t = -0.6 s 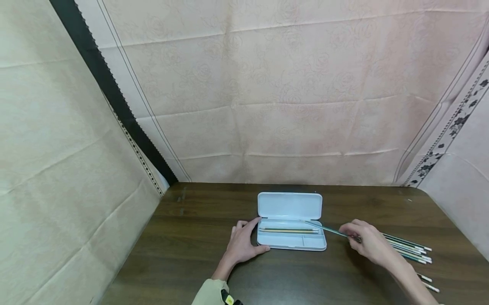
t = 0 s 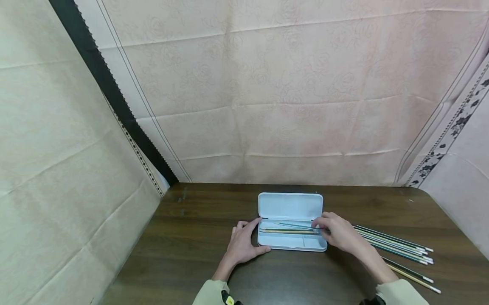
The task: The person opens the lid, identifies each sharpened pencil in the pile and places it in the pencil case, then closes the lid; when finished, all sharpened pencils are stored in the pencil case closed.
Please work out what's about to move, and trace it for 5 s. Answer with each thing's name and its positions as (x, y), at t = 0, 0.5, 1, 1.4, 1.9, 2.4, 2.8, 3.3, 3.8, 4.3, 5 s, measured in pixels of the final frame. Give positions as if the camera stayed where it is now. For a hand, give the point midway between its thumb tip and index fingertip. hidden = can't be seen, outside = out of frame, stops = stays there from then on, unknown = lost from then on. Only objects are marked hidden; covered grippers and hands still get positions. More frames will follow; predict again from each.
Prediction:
teal pencil: (307, 227) (292, 228) stops
right hand: (315, 231) (302, 230) (298, 230) (301, 230) (341, 230) (381, 246) (396, 255) (402, 260) stops

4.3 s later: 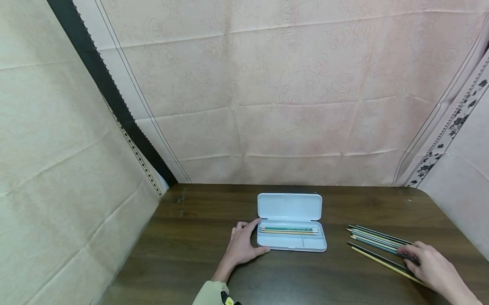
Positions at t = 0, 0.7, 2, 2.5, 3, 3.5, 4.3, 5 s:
teal pencil: (387, 249) (386, 249) (345, 238) (323, 232) (309, 227) (294, 225) (289, 225) (290, 226)
right hand: (401, 259) (400, 259) (350, 240) (331, 234) (318, 231) (307, 229) (300, 228) (325, 223)

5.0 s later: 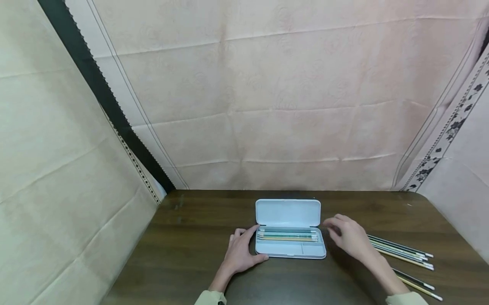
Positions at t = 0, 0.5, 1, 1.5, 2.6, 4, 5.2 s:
teal pencil: (387, 246) (387, 246) (387, 246) (387, 246) (385, 246) (384, 247) (359, 239)
right hand: (324, 229) (367, 241) (389, 251) (395, 254) (395, 252) (393, 252) (370, 246)

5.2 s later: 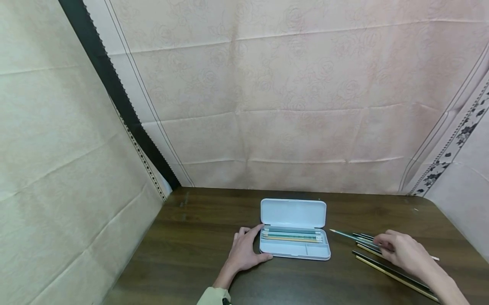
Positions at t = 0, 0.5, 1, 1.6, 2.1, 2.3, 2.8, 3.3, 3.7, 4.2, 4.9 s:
teal pencil: (364, 241) (337, 238) (308, 233) (294, 233) stops
right hand: (375, 248) (346, 243) (322, 238) (306, 235) (301, 235) (301, 234) (332, 232) (374, 242) (394, 252) (403, 256) (403, 256)

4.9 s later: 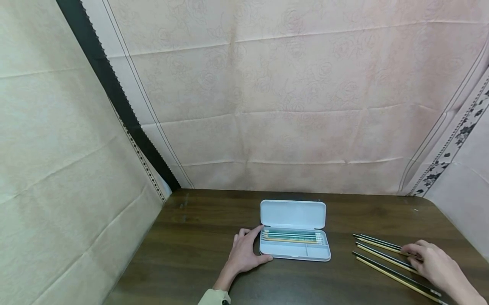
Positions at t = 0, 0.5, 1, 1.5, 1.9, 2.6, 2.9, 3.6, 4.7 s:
yellow pencil: (393, 250) (393, 251) (393, 251) (393, 251) (392, 251) (376, 247) (365, 245) (339, 242) (305, 238)
right hand: (403, 256) (403, 257) (403, 257) (403, 257) (403, 257) (384, 253) (373, 251) (347, 245) (317, 241)

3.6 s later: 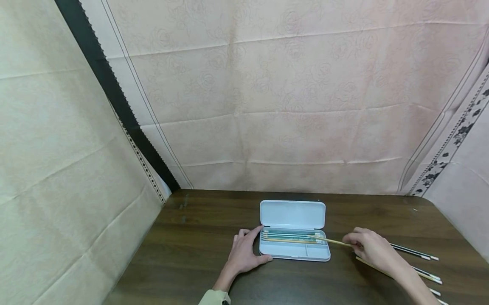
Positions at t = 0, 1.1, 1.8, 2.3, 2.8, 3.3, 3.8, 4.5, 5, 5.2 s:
yellow pencil: (338, 242) (305, 238) (294, 238) stops
right hand: (347, 245) (317, 241) (304, 240) (300, 241) (304, 238) (320, 218) (326, 205) (322, 208) (323, 214) (323, 217)

